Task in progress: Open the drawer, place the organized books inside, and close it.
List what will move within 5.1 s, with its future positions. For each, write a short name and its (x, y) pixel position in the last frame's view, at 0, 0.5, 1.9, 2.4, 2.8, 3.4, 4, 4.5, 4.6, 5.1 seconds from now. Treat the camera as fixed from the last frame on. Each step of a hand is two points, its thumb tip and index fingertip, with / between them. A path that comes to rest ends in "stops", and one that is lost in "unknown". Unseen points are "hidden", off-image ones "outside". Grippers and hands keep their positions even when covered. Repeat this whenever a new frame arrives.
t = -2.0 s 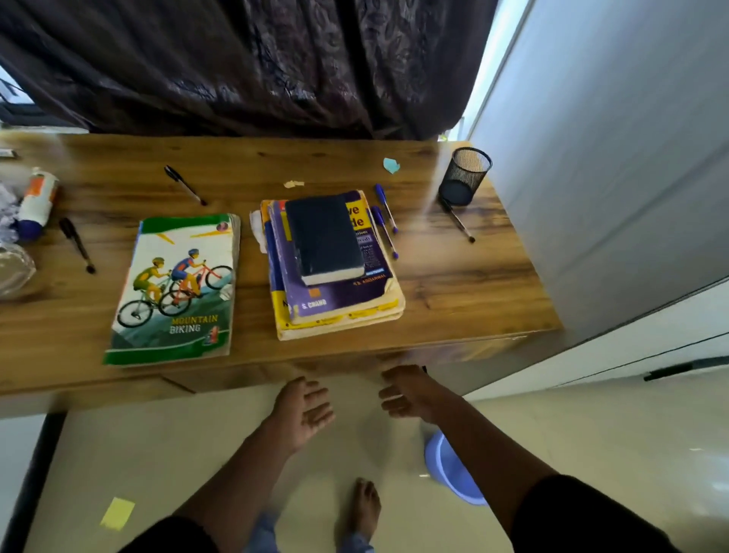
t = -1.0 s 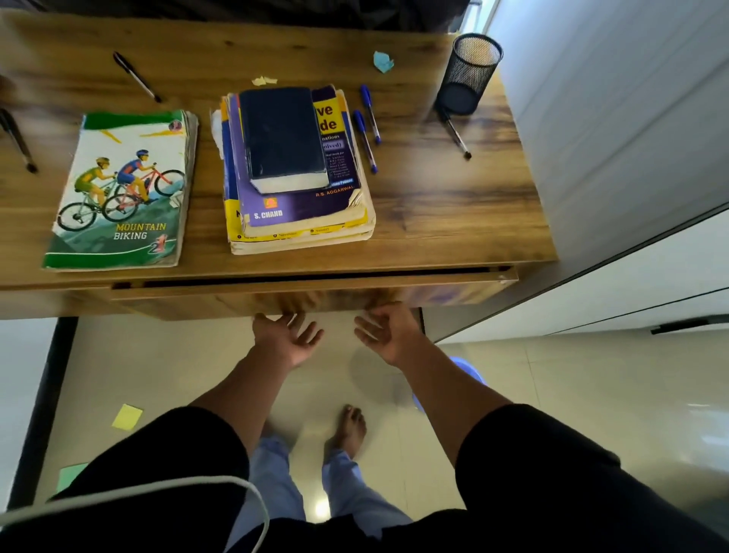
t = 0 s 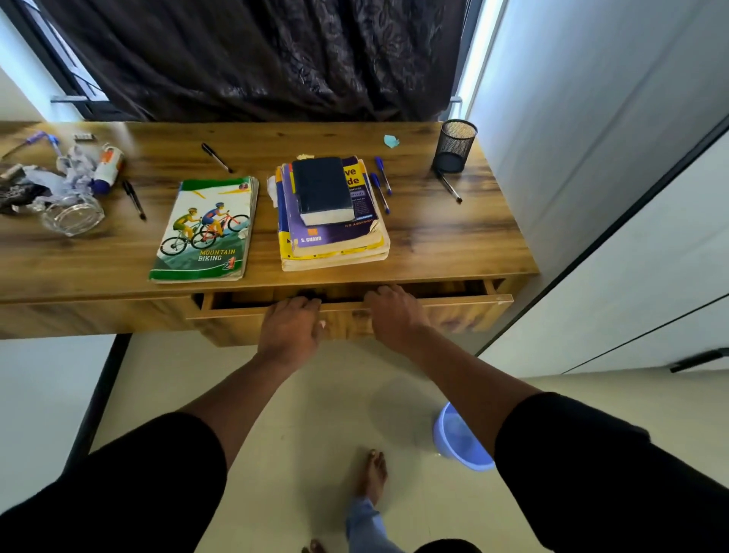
wooden desk drawer: (347, 314) (349, 339) (352, 395) (353, 395) (350, 400) stops
stack of books with dark diary on top: (330, 212) (330, 212) (330, 212) (330, 212) (330, 212) (330, 212) (328, 213) (333, 223) (334, 228) (336, 273)
left hand: (323, 321)/(318, 302) (330, 378)/(319, 363) (328, 534)/(313, 533) (328, 525)/(312, 525) (333, 380)/(328, 386) (299, 210)/(292, 227) (315, 193)/(303, 208) (321, 209)/(301, 227) (322, 216)/(305, 231) (325, 255)/(315, 269)
right hand: (377, 319)/(370, 306) (379, 378)/(371, 357) (367, 545)/(393, 525) (366, 539)/(391, 525) (356, 404)/(368, 405) (358, 205)/(377, 201) (333, 195)/(365, 201) (339, 207)/(360, 216) (337, 213)/(360, 224) (347, 269)/(370, 275)

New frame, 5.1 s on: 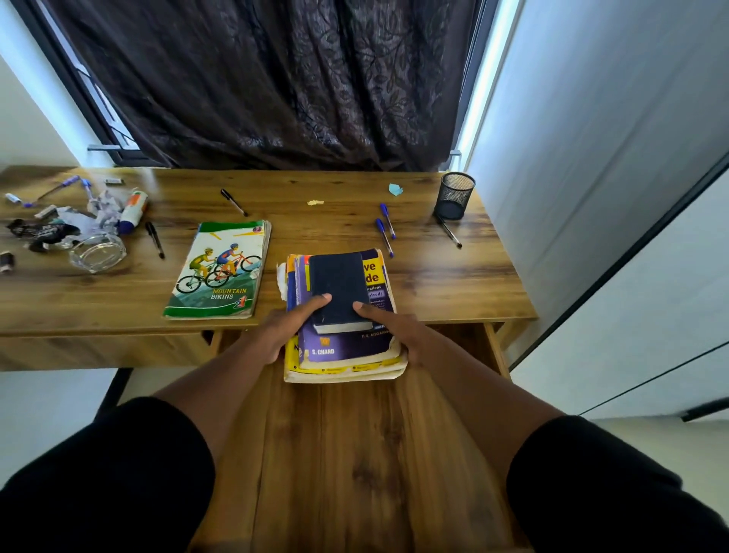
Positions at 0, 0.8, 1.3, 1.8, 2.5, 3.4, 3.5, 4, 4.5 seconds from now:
stack of books with dark diary on top: (342, 314) (338, 340) (336, 367) (366, 439) (432, 456) (440, 456) (442, 456) (446, 455) (440, 443)
left hand: (332, 297)/(322, 310) (323, 329)/(319, 332) (317, 370)/(310, 366) (346, 450)/(332, 430) (425, 460)/(403, 438) (434, 447)/(405, 420) (432, 444)/(407, 415) (389, 411)/(357, 400) (236, 330)/(213, 323)
right hand: (353, 311)/(374, 315) (361, 338)/(364, 338) (353, 378)/(374, 352) (385, 467)/(392, 426) (455, 477)/(455, 445) (462, 471)/(490, 420) (461, 467)/(480, 391) (454, 446)/(460, 377) (329, 332)/(324, 318)

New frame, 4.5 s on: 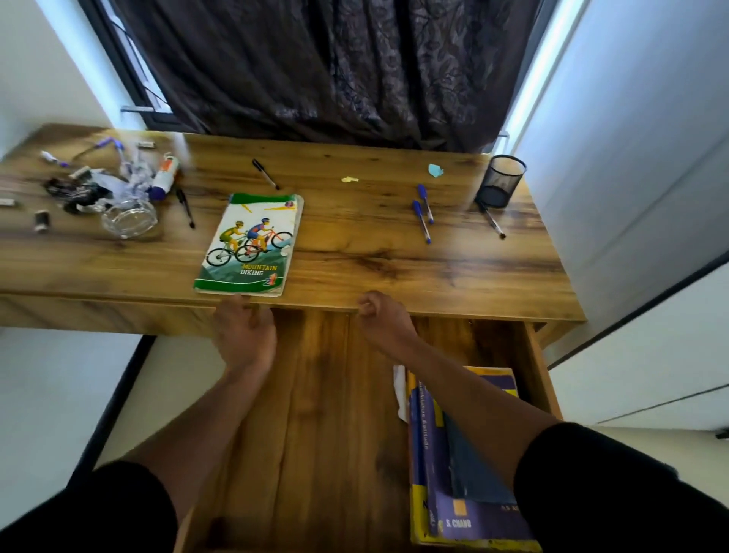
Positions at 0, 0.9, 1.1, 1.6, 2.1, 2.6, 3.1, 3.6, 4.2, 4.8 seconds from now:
wooden desk drawer: (359, 433) (359, 433) (359, 433) (359, 433) (359, 433) (359, 433) (359, 433) (376, 455) (377, 439) (380, 411)
green Mountain Biking notebooks: (252, 244) (258, 262) (269, 271) (328, 365) (343, 426) (342, 424) (352, 340) stops
left hand: (266, 308)/(242, 299) (223, 287)/(217, 287) (231, 305)/(225, 301) (276, 432)/(277, 397) (304, 446)/(290, 427) (302, 460)/(300, 427) outside/(366, 507) outside/(361, 535) outside/(359, 502) (357, 513)/(375, 425)
right hand: (362, 319)/(356, 304) (288, 295)/(299, 294) (303, 302)/(323, 294) (363, 377)/(365, 362) (378, 429)/(379, 408) (370, 446)/(379, 420) (369, 513)/(371, 491) outside outside/(374, 534) (382, 498)/(378, 473)

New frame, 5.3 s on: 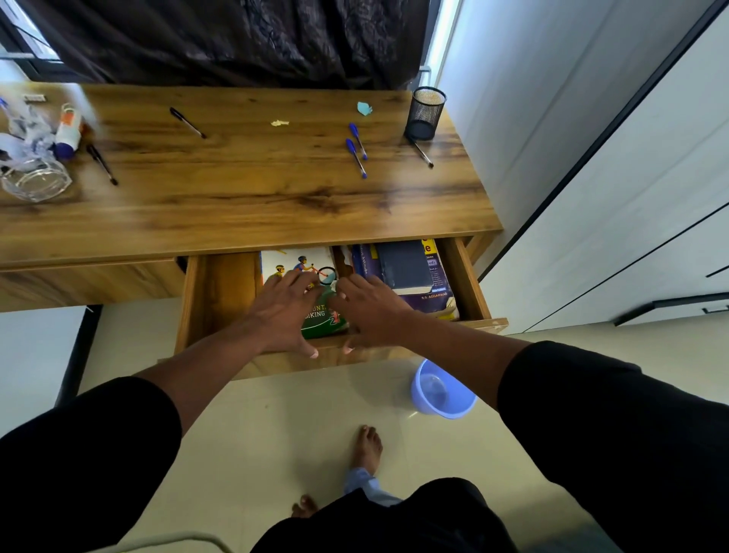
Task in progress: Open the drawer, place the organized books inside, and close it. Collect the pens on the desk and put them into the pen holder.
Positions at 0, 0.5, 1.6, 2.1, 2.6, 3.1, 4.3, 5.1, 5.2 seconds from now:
wooden desk drawer: (336, 306) (330, 289) (335, 264) (337, 256) (335, 254) (327, 249) hidden hidden hidden
black-capped pen: (420, 152) (420, 152) (420, 152) (420, 152) (420, 152) (420, 152) (413, 139) (339, 129) (333, 131)
left hand: (324, 355)/(323, 285) (323, 316)/(310, 232) (321, 271)/(314, 209) (316, 251)/(312, 211) (310, 247)/(306, 219) (311, 232)/(302, 222) (347, 123)/(350, 131) (336, 104)/(354, 122) (329, 104)/(345, 121)
right hand: (345, 351)/(335, 301) (337, 315)/(336, 242) (335, 268)/(335, 231) (336, 247)/(333, 227) (343, 245)/(339, 237) (316, 237)/(311, 228) (420, 146)/(423, 141) (347, 127)/(343, 128) (353, 123)/(348, 126)

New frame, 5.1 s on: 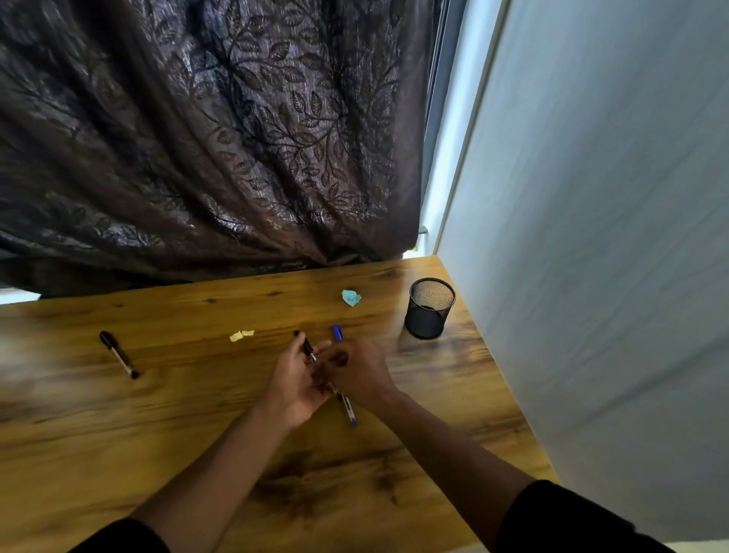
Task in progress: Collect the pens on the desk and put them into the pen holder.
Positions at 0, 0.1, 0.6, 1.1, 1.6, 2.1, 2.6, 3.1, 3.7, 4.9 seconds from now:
black-capped pen: (314, 360) (307, 365) (273, 383) (241, 368) (241, 390) (227, 401) hidden hidden hidden hidden
blue-capped pen: (339, 339) (339, 339) (345, 345) (253, 386) (248, 403) (235, 414) (191, 420) (98, 455) (34, 459) hidden
blue-capped pen: (345, 402) (345, 402) (345, 402) (345, 402) (336, 385) (292, 385) (185, 407) (85, 441) (8, 446) hidden
black-capped pen: (118, 355) (118, 355) (118, 355) (118, 355) (118, 355) (118, 355) (118, 355) (115, 354) (64, 354) outside
left hand: (308, 335)/(335, 345) (298, 336)/(323, 346) (259, 350)/(287, 360) (227, 351)/(275, 359) (215, 359)/(257, 366) (201, 368)/(244, 380) (141, 378)/(193, 381) (28, 420)/(92, 413) outside/(20, 416) outside
right hand: (325, 362)/(320, 362) (333, 352)/(326, 361) (340, 349)/(347, 340) (250, 398)/(251, 388) (330, 363)/(330, 356) (281, 372)/(284, 365) (175, 398)/(177, 389) (115, 368)/(123, 365) (61, 378)/(70, 373) outside

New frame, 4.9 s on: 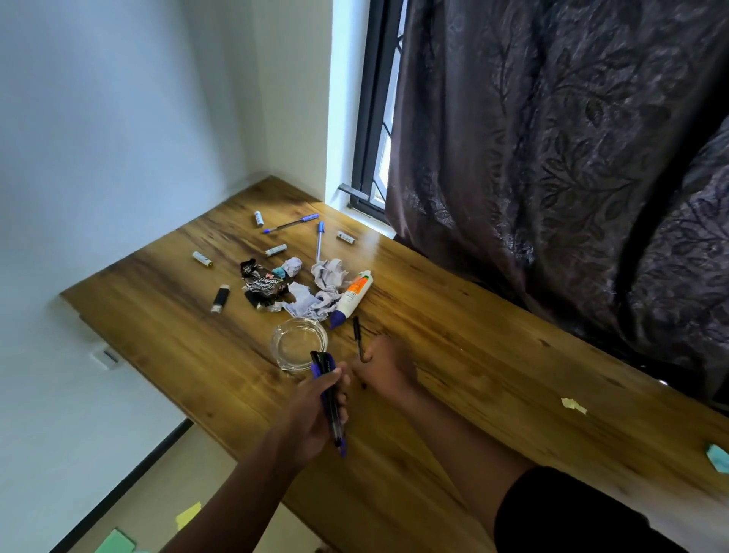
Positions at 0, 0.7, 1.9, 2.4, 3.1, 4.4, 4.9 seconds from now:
black-capped pen: (359, 348) (348, 377) hidden hidden hidden hidden hidden
blue-capped pen: (320, 241) (320, 241) (320, 241) (320, 241) (293, 209) (243, 264) (259, 263)
blue-capped pen: (290, 223) (290, 223) (290, 223) (290, 223) (290, 223) (290, 224) (305, 210)
left hand: (343, 373)/(352, 370) (331, 337)/(368, 357) (262, 261)/(275, 266) (256, 241)/(274, 241) (250, 217)/(279, 227) (247, 241)/(259, 238) (257, 233)/(276, 237)
right hand: (349, 361)/(367, 369) (355, 401)/(360, 401) (334, 247)/(332, 248) (314, 248)/(323, 243) (292, 216)/(294, 215) (292, 224)/(281, 220) (300, 212)/(291, 209)

